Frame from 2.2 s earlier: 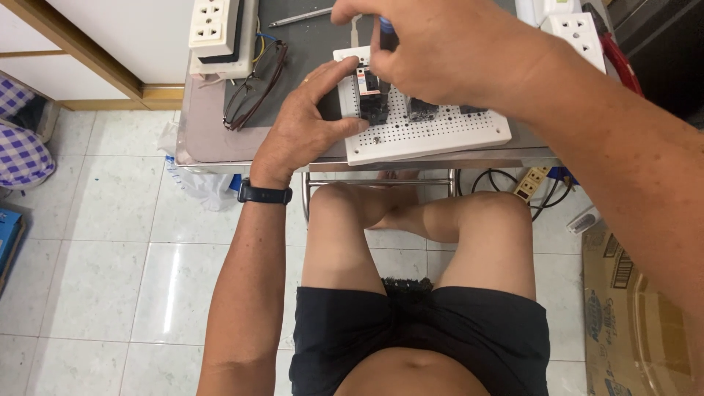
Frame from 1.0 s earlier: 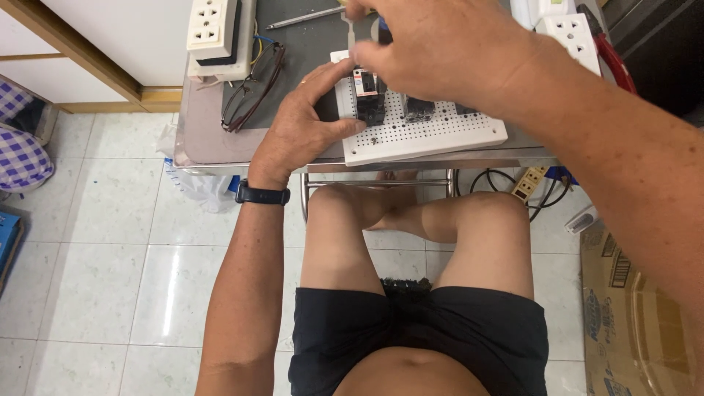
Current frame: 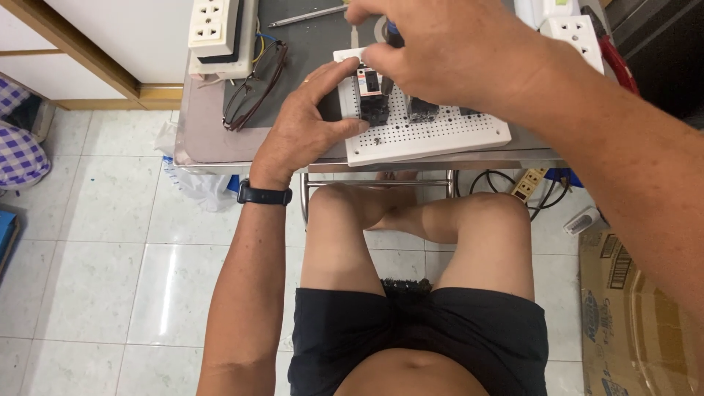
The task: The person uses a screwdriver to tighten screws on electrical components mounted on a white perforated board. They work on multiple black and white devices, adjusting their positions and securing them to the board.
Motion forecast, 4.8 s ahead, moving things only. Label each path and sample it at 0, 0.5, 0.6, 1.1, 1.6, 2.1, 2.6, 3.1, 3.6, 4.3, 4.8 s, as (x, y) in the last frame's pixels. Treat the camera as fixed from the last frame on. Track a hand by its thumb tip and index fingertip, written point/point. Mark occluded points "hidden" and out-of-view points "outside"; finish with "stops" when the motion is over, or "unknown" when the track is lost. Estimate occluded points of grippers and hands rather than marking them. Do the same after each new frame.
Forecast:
right hand: (379, 54)/(355, 23) (379, 55)/(353, 24) (382, 55)/(350, 17) (381, 61)/(348, 14) (366, 56)/(350, 16) (379, 51)/(338, 16) (374, 56)/(336, 18) (376, 53)/(341, 15) (382, 49)/(345, 20) (386, 51)/(346, 9) (394, 48)/(343, 8)

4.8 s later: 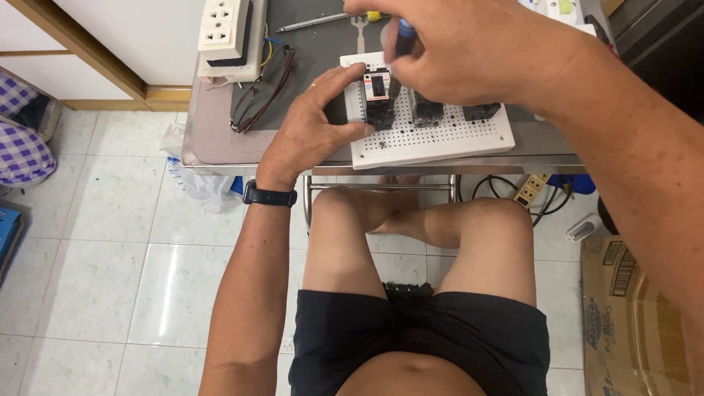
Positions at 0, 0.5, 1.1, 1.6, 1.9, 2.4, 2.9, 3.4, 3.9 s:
right hand: (402, 54)/(352, 15) (392, 72)/(362, 22) (384, 58)/(386, 41) (379, 63)/(355, 21) (388, 64)/(355, 18) (385, 64)/(353, 12) (379, 64)/(359, 24) (397, 58)/(351, 13) (387, 68)/(360, 24)

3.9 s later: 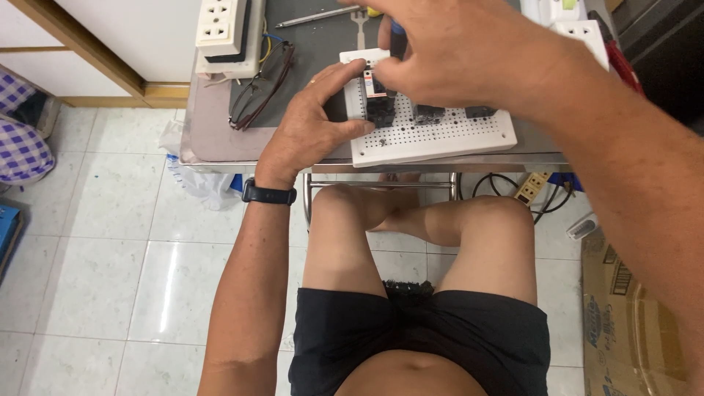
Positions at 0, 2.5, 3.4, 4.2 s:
right hand: (387, 63)/(360, 18) (391, 37)/(371, 8) (404, 32)/(398, 5) (394, 48)/(366, 15)

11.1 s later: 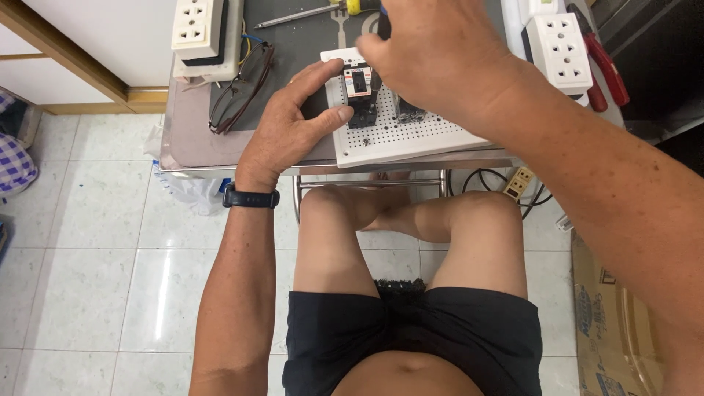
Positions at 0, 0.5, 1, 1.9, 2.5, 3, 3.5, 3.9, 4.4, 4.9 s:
black screwdriver with blue cap: (384, 27) (380, 32) (376, 36) (389, 45) (415, 74) (417, 82) (416, 82) (403, 79) (399, 76) (495, 199)
left hand: (346, 111)/(341, 64) (348, 118)/(342, 63) (350, 123)/(343, 64) (348, 122)/(340, 64) (350, 123)/(343, 64) (350, 122)/(343, 63) (349, 122)/(343, 63) (350, 122)/(343, 63) (349, 122)/(342, 64) (356, 128)/(342, 54)

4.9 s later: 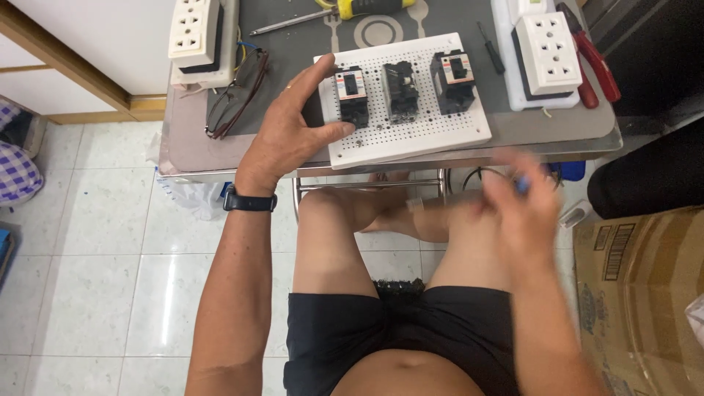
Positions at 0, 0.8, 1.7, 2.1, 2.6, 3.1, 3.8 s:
black screwdriver with blue cap: (489, 195) (475, 259) (470, 260) stops
left hand: (348, 129)/(332, 57) (347, 128)/(350, 70) (350, 131)/(349, 73) (351, 130)/(348, 74) (352, 131)/(349, 72) stops
right hand: (483, 177)/(493, 155) (480, 243)/(462, 226) (478, 243)/(458, 226) stops

